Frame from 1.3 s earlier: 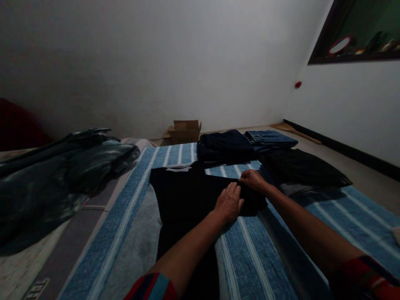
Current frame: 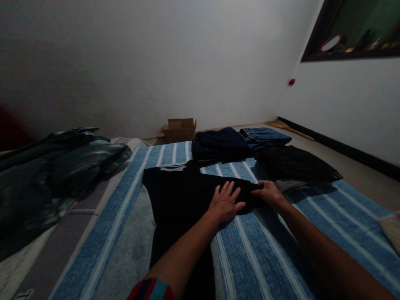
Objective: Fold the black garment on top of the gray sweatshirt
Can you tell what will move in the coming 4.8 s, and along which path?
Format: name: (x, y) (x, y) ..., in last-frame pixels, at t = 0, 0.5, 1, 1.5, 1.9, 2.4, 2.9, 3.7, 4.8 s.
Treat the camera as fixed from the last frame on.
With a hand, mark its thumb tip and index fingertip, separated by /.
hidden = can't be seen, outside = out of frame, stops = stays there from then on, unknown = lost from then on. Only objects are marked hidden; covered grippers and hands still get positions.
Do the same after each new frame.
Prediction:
black-sleeved garment with gray body: (182, 212) (182, 213) (183, 213) (184, 215) (183, 219) (188, 223) (188, 221) (187, 221) (184, 223)
left hand: (246, 203)/(240, 189) (245, 203)/(240, 189) (245, 203)/(240, 189) (241, 200)/(239, 189) (220, 198)/(214, 186) (183, 197)/(174, 188) (174, 188)/(164, 183) (150, 191)/(143, 193) (142, 192)/(140, 193)
right hand: (252, 192)/(254, 191) (254, 193)/(256, 181) (247, 191)/(244, 184) (240, 207)/(244, 191) (243, 209)/(245, 194) (245, 212)/(245, 196) (246, 213)/(244, 199) (245, 213)/(243, 203) (244, 212)/(244, 199)

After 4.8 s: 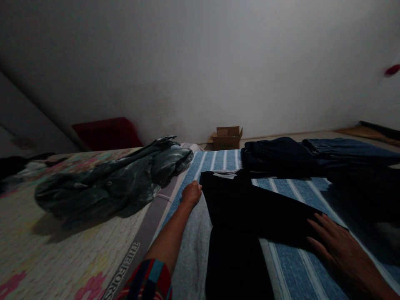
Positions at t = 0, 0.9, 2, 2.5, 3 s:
left hand: (200, 186)/(198, 187) (213, 193)/(206, 184) (222, 202)/(215, 193) (225, 213)/(215, 202) (224, 194)/(221, 185)

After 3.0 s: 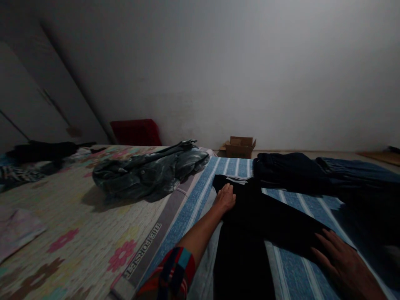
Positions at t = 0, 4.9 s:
black-sleeved garment with gray body: (244, 227) (233, 232)
left hand: (234, 195)/(233, 187) (229, 187)/(230, 181)

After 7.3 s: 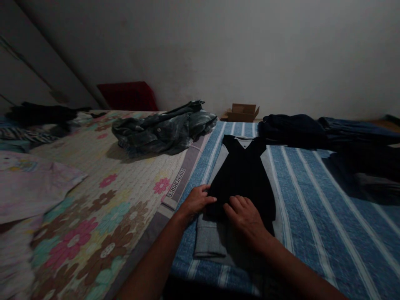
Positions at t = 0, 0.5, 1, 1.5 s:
right hand: (230, 211)/(225, 210) (231, 217)/(224, 212) (259, 201)/(254, 197) (263, 178)/(259, 178)

